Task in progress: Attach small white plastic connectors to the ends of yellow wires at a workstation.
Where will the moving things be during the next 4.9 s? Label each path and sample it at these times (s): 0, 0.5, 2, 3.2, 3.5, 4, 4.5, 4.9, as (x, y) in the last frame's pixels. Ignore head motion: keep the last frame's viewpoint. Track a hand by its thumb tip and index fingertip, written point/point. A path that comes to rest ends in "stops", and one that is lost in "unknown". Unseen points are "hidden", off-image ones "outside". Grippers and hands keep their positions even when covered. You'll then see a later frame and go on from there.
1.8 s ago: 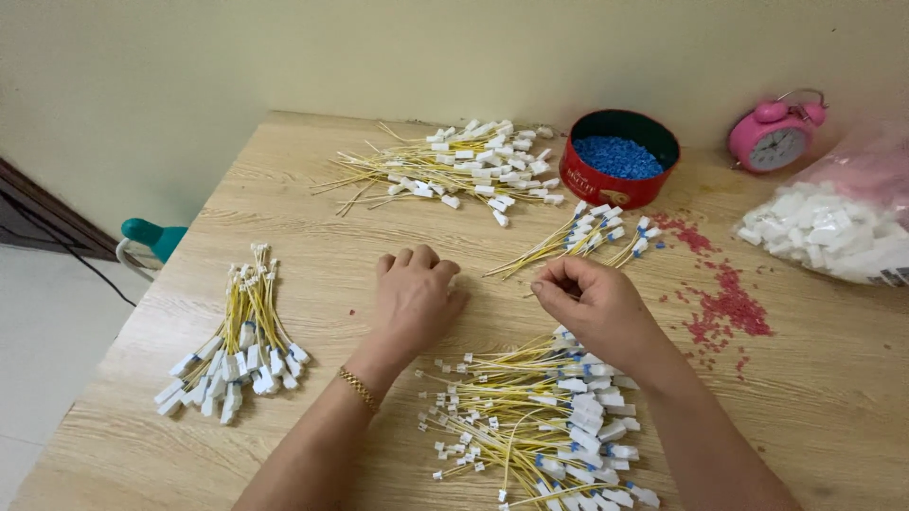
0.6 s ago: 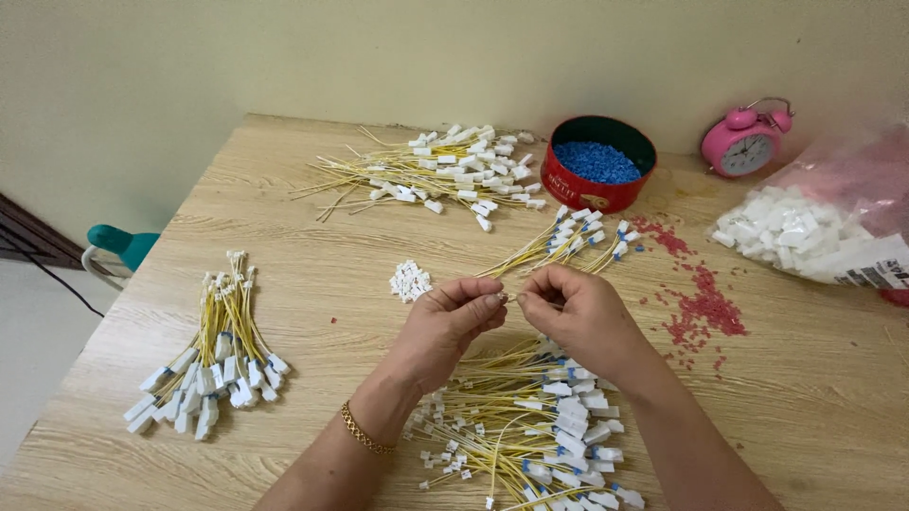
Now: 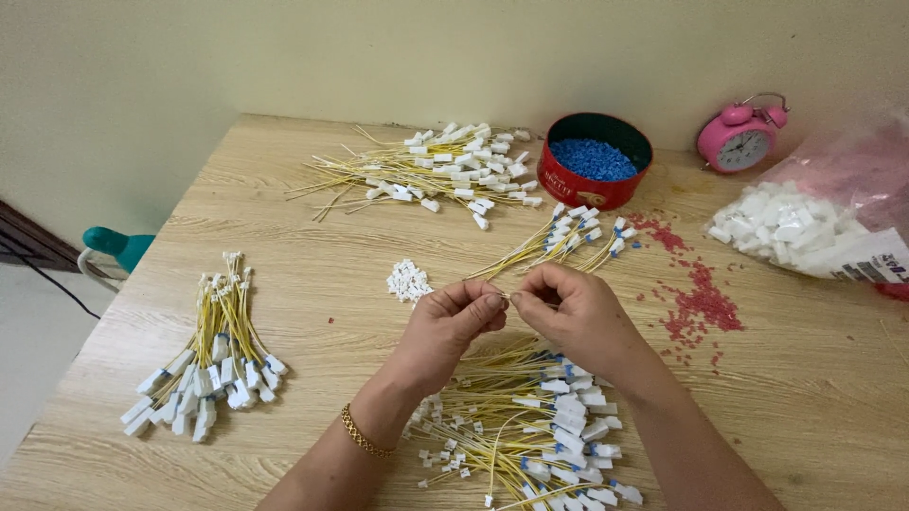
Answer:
yellow wire with white and blue plug: (511, 297) (511, 294) (512, 294) (496, 328) hidden hidden hidden hidden
yellow wire with white and blue plug: hidden hidden hidden (577, 264) (568, 271) (588, 276) (500, 295) (500, 291)
left hand: (494, 299)/(502, 300) (487, 294)/(496, 285) (499, 299)/(505, 292) (477, 337)/(478, 313) (555, 295)/(550, 263) (530, 291)/(532, 295) (490, 300)/(498, 301) (481, 294)/(495, 289)
right hand: (520, 299)/(523, 306) (521, 294)/(522, 300) (517, 295)/(522, 303) (628, 261)/(626, 252) (622, 265)/(614, 258) (648, 267)/(640, 267) (506, 298)/(507, 298) (515, 289)/(514, 295)

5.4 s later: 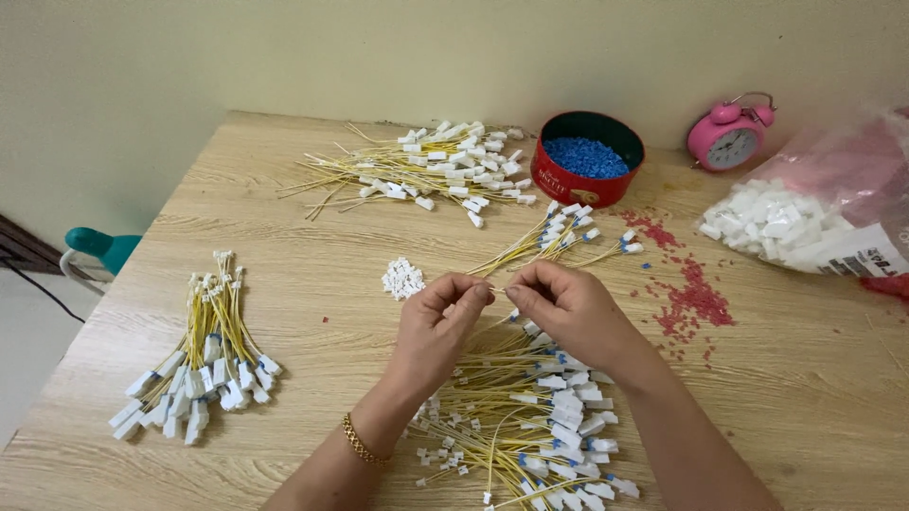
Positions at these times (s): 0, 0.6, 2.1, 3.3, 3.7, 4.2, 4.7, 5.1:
left hand: (484, 292)/(492, 294) (409, 277)/(408, 269) (484, 295)/(497, 293) (482, 296)/(496, 292) (487, 297)/(497, 291) (488, 299)/(500, 295) (485, 298)/(495, 291) (490, 304)/(500, 298)

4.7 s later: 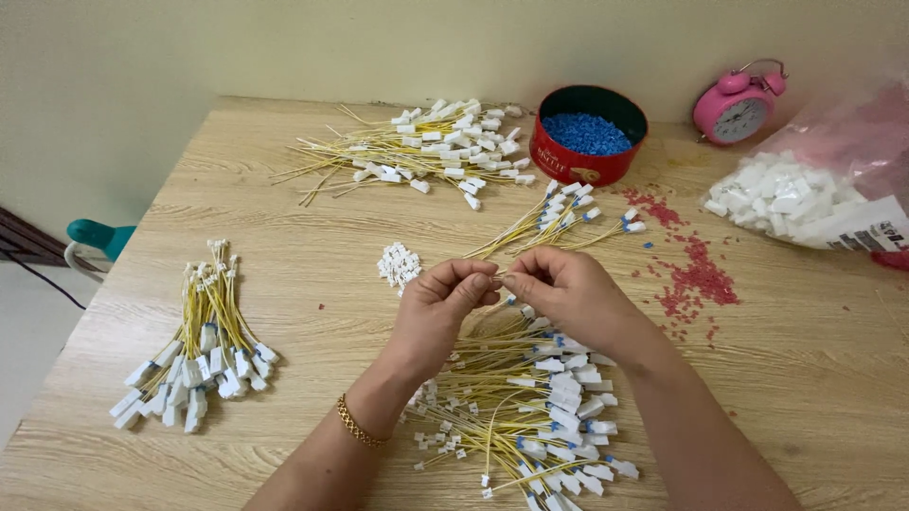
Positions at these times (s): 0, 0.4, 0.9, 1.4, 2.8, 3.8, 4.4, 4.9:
yellow wire with white and blue plug: (501, 278) (499, 282) (495, 307) (495, 307) hidden hidden hidden hidden
yellow wire with white and blue plug: (599, 238) (599, 238) (584, 238) (592, 234) (566, 262) (513, 258) (510, 261) (500, 270)
left hand: (482, 280)/(493, 272) (487, 285)/(497, 280) (455, 307)/(464, 303) (486, 322)/(483, 315) (504, 275)/(506, 281) (493, 262)/(507, 257) (496, 256)/(505, 265) (414, 293)/(411, 279)
right hand: (511, 278)/(512, 286) (503, 285)/(508, 295) (620, 207)/(622, 204) (635, 240)/(631, 223) (609, 264)/(615, 235) (527, 263)/(526, 264) (520, 269)/(519, 270) (512, 272)/(518, 280)

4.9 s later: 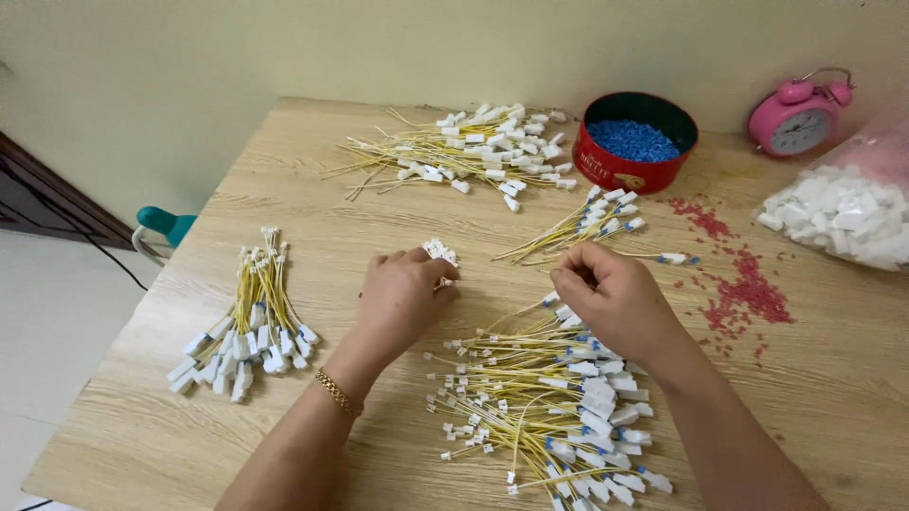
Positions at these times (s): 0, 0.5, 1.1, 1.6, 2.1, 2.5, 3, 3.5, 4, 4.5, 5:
yellow wire with white and blue plug: (547, 271) (546, 273) (549, 274) (548, 280) (549, 282) (548, 283) (548, 283) (546, 285) (531, 313) hidden hidden
yellow wire with white and blue plug: (636, 255) (636, 255) (636, 255) (636, 255) (636, 255) (636, 255) (636, 255) (636, 255) (636, 255) (644, 266) (613, 252)
left hand: (457, 290)/(455, 276) (461, 288)/(445, 281) (513, 271)/(522, 264) (521, 276)/(534, 268) (521, 276)/(534, 270) (525, 279)/(535, 273) (528, 282)/(536, 276) (528, 281)/(538, 278) (503, 333)/(497, 332) (639, 278)/(641, 243) (546, 267)/(549, 272)
right hand: (557, 276)/(561, 284) (558, 278)/(561, 284) (560, 277)/(562, 284) (556, 283)/(560, 290) (557, 284)/(564, 287) (555, 287)/(561, 293) (554, 286)/(558, 293) (556, 282)/(558, 294) (683, 267)/(681, 260) (644, 263)/(644, 255) (682, 249)/(674, 242)

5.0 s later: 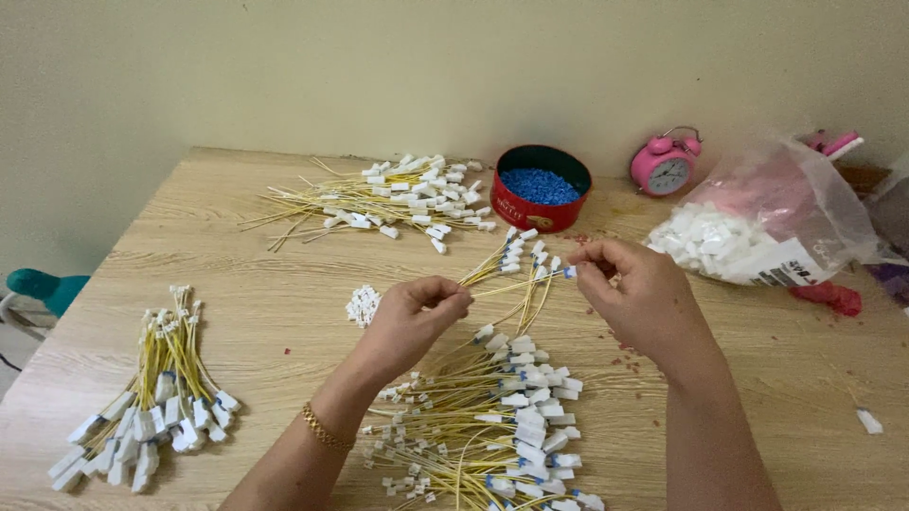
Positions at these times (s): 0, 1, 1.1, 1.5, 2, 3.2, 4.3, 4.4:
yellow wire with white and blue plug: (517, 285) (466, 301) (465, 301) (467, 301) (463, 303) (468, 295) (463, 305) (463, 305)
left hand: (468, 303)/(472, 307) (446, 303)/(458, 299) (446, 303)/(457, 302) (445, 299)/(461, 302) (448, 300)/(458, 307) (400, 305)/(391, 306) (432, 299)/(446, 296) (433, 299)/(447, 296)
right hand: (581, 275)/(574, 269) (480, 303)/(480, 308) (479, 304)/(479, 308) (479, 300)/(478, 304) (474, 302)/(476, 312) (475, 295)/(479, 302) (470, 308)/(476, 310) (470, 308)/(475, 310)

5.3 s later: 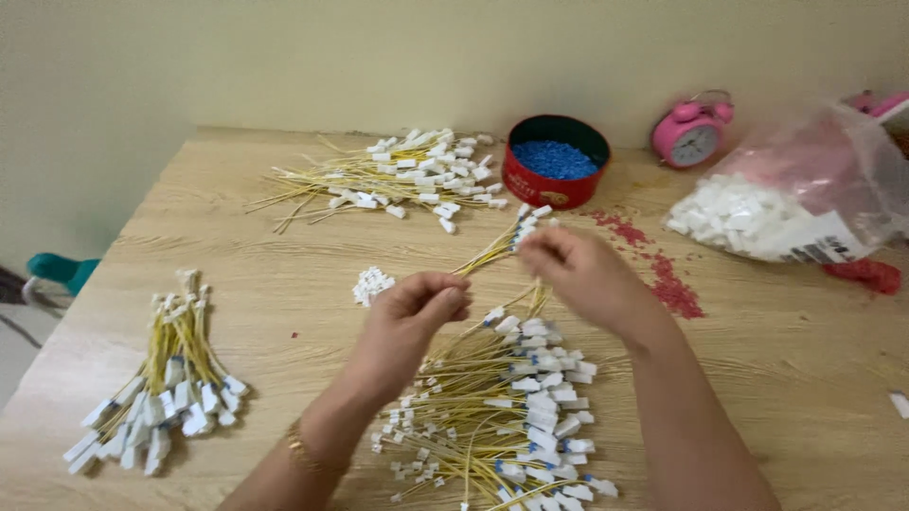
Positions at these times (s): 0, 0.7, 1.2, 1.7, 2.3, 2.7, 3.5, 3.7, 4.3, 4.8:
yellow wire with white and blue plug: hidden (554, 260) (547, 283) (501, 298) (485, 293) (480, 298) (475, 301) (474, 297) (475, 302) (477, 306)
left hand: (456, 293)/(467, 289) (452, 338)/(451, 328) (535, 291)/(531, 289) (469, 309)/(472, 313) (455, 290)/(474, 293) (460, 298)/(470, 298) (379, 305)/(378, 301) (390, 311)/(386, 305) (394, 311)/(390, 308) (447, 300)/(455, 298)
right hand: (515, 263)/(516, 274) (591, 260)/(585, 253) (562, 292)/(558, 274) (544, 284)/(542, 272) (500, 295)/(501, 301) (486, 306)/(488, 307) (484, 299)/(489, 306) (486, 300)/(489, 305) (485, 305)/(489, 312) (487, 307)/(489, 314)

